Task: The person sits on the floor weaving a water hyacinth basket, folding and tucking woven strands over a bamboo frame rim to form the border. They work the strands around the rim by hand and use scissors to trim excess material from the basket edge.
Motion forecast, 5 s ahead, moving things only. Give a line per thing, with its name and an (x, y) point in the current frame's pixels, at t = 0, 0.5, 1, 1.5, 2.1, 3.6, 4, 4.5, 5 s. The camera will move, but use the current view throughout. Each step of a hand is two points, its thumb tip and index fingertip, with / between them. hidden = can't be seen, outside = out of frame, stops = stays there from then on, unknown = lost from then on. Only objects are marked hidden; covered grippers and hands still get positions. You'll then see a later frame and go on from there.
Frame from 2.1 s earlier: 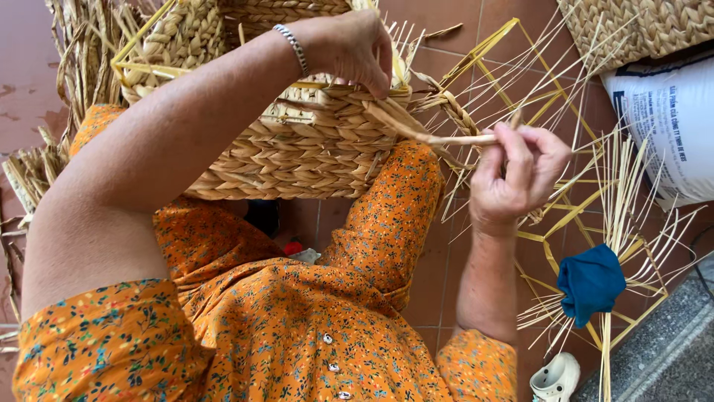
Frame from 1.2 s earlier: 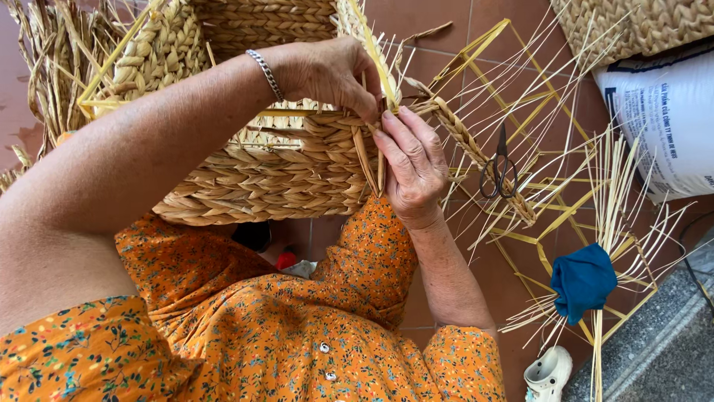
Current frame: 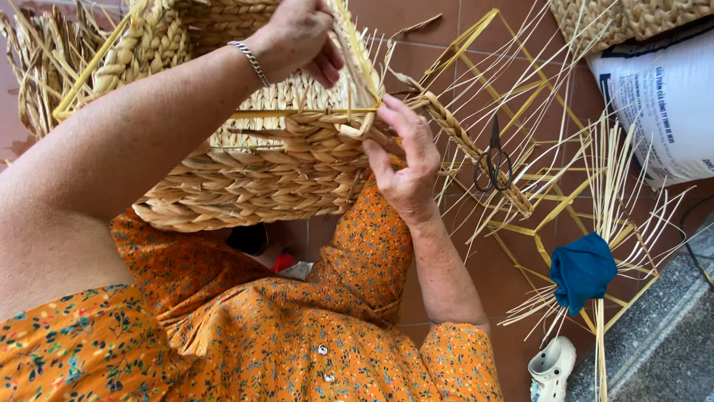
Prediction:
woven water hyacinth basket: (240, 121) (236, 119) (236, 123) (238, 123) (230, 116) (254, 111) (228, 112) (226, 127) (262, 126)
dried water hyacinth strand: (374, 132) (366, 91) (379, 99) (381, 94) (419, 97) (404, 115) (409, 103) (415, 88) (415, 88)
left hand: (326, 15)/(336, 33) (366, 65)/(357, 74) (366, 108)/(355, 108) (370, 105)/(359, 103) (349, 40)/(351, 77) (319, 111)/(312, 105) (297, 114)/(282, 103) (266, 117)/(260, 122) (336, 108)/(312, 121)
right hand: (367, 138)/(382, 111) (395, 114)/(384, 92) (394, 120)/(381, 104) (381, 107)/(380, 101) (454, 86)/(452, 93) (515, 72)/(507, 69) (527, 140)/(524, 140) (474, 159)/(490, 147) (512, 161)/(531, 143)

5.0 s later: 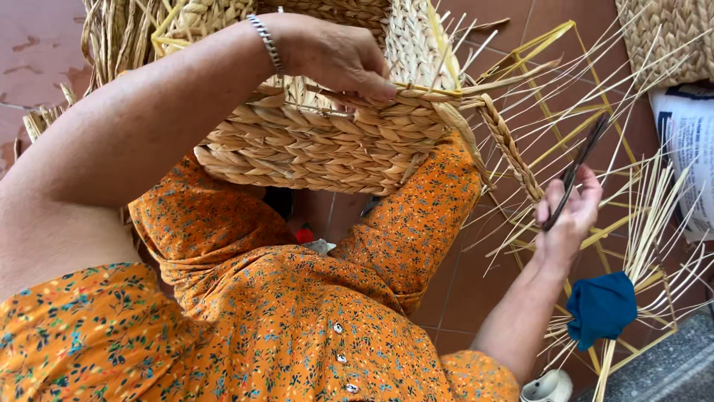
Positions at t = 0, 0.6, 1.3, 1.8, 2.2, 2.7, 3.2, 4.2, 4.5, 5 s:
woven water hyacinth basket: (318, 100) (329, 102) (326, 101) (327, 101) (327, 98) (326, 88) (321, 94) (316, 87) stops
black metal scissors: (571, 176) (409, 173) (414, 173) (409, 157) (415, 186) (418, 162) (418, 161) (409, 156) (425, 151) (411, 137)
left hand: (395, 95)/(366, 105) (410, 91)/(384, 103) (406, 95)/(381, 106) (407, 97)/(388, 105) (408, 70)/(408, 47) (359, 103)/(349, 98) (348, 104)/(369, 78) (337, 148)/(344, 145) (342, 117)/(347, 90) (362, 120)/(354, 118)
right hand: (554, 183)/(578, 168) (432, 193)/(444, 160) (427, 197)/(439, 164) (419, 184)/(432, 151) (424, 199)/(454, 147) (429, 175)/(444, 129) (418, 169)/(441, 130) (392, 174)/(421, 129) (418, 162)/(448, 119) (403, 145)/(430, 102)

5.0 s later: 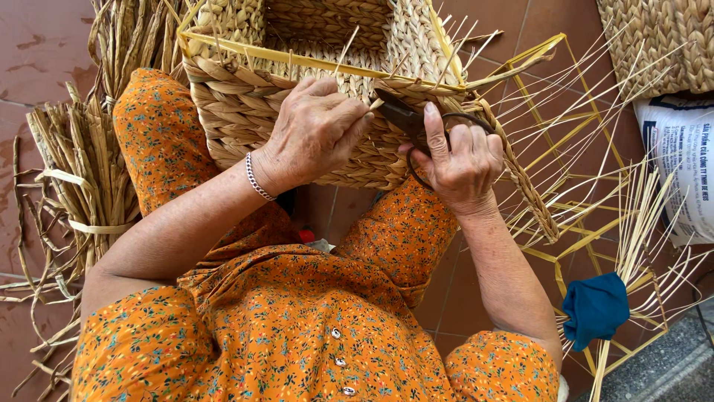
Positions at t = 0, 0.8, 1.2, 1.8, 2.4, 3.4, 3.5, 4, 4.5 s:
woven water hyacinth basket: (324, 84) (325, 91) (326, 96) (326, 96) (327, 97) (329, 93) (325, 91) (326, 89) (346, 85)
black metal scissors: (419, 125) (435, 116) (433, 111) (436, 107) (430, 112) (430, 109) (429, 113) (432, 107) (422, 153)
left hand: (365, 119)/(358, 117) (402, 67)/(394, 63) (400, 68)/(398, 67) (408, 64)/(406, 62) (410, 84)/(400, 72) (414, 78)/(406, 66) (414, 81)/(407, 68) (415, 71)/(404, 61) (355, 32)/(339, 33)
right hand: (404, 145)/(431, 103) (425, 153)/(451, 101) (418, 148)/(449, 94) (423, 167)/(458, 93) (415, 140)/(452, 103) (441, 131)/(452, 105) (419, 131)/(449, 107) (441, 126)/(454, 96) (400, 174)/(427, 137)

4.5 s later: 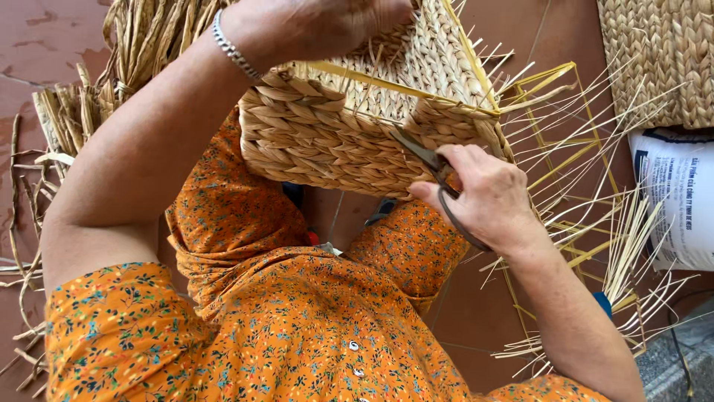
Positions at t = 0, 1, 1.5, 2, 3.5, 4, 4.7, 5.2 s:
woven water hyacinth basket: (368, 95) (374, 99) (372, 94) (362, 97) (328, 100) (327, 95) (319, 90) (319, 89)
black metal scissors: (437, 168) (411, 148) (418, 161) (547, 181) (485, 143) (465, 169) (448, 153) (443, 159)
left hand: (384, 46)/(367, 45) (403, 83)/(391, 64) (422, 42)/(401, 40) (152, 46)/outside (199, 42)/outside (385, 168)/(417, 140) (410, 132)/(422, 126) (420, 127)/(422, 121)
right hand: (414, 186)/(443, 152) (384, 155)/(423, 148) (396, 170)/(429, 161) (538, 184)/(518, 172) (456, 146)/(471, 128) (439, 173)/(467, 147) (416, 168)/(459, 138) (420, 171)/(458, 151)

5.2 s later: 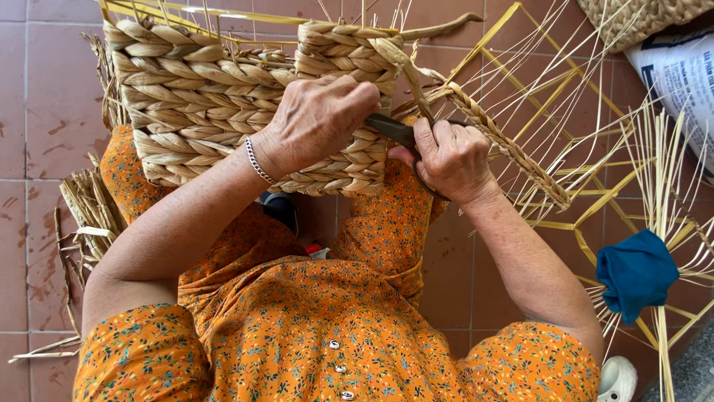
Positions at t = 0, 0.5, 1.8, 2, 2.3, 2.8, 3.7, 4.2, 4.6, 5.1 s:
woven water hyacinth basket: (251, 100) (262, 103) (267, 112) (270, 108) (270, 108) (275, 111) (280, 110) (283, 113) (267, 110) (251, 119)
black metal scissors: (407, 134) (412, 143) (403, 137) (403, 143) (409, 134) (404, 117) (402, 122) (405, 154) (402, 152) (421, 152)
left hand: (366, 108)/(364, 102) (325, 115)/(323, 98) (354, 131)/(348, 121) (313, 109)/(318, 105) (299, 107)/(310, 91) (332, 107)/(325, 104) (314, 107)/(312, 107) (328, 146)/(326, 141) (340, 152)/(332, 147) (331, 200)/(325, 196)
right hand: (389, 152)/(420, 122) (403, 171)/(415, 122) (388, 166)/(418, 110) (388, 171)/(414, 118) (397, 179)/(414, 113) (407, 146)/(395, 96) (395, 148)/(401, 95) (407, 183)/(405, 135) (405, 174)/(400, 129) (409, 176)/(425, 125)

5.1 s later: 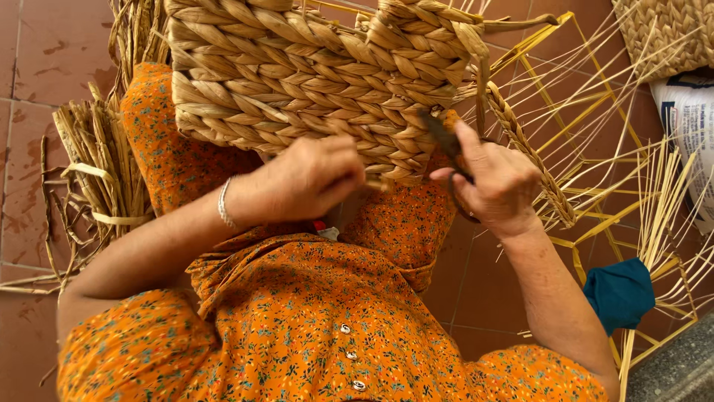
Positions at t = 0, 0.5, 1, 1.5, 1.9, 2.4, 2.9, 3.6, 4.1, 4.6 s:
woven water hyacinth basket: (312, 80) (312, 80) (309, 76) (287, 66) (290, 59) (292, 78) (309, 83) (311, 31) (239, 7) (220, 25)
black metal scissors: (451, 148) (451, 152) (345, 111) (331, 102) (370, 102) (487, 134) (475, 190) (490, 160) (487, 120) (433, 74)
left hand: (354, 182)/(349, 177) (297, 141)/(294, 137) (286, 76)/(286, 70) (273, 21)/(272, 15) (233, 26)/(229, 33) (217, 41)/(199, 17) (388, 174)/(409, 159) (307, 136)/(322, 88) (121, 119)/outside (108, 56)/outside
right hand: (433, 170)/(462, 121) (433, 182)/(460, 129) (345, 140)/(346, 84) (338, 135)/(332, 78) (367, 142)/(372, 77) (466, 150)/(491, 105) (446, 209)/(486, 172) (462, 175)/(498, 141) (464, 129)/(487, 104) (428, 63)/(423, 63)

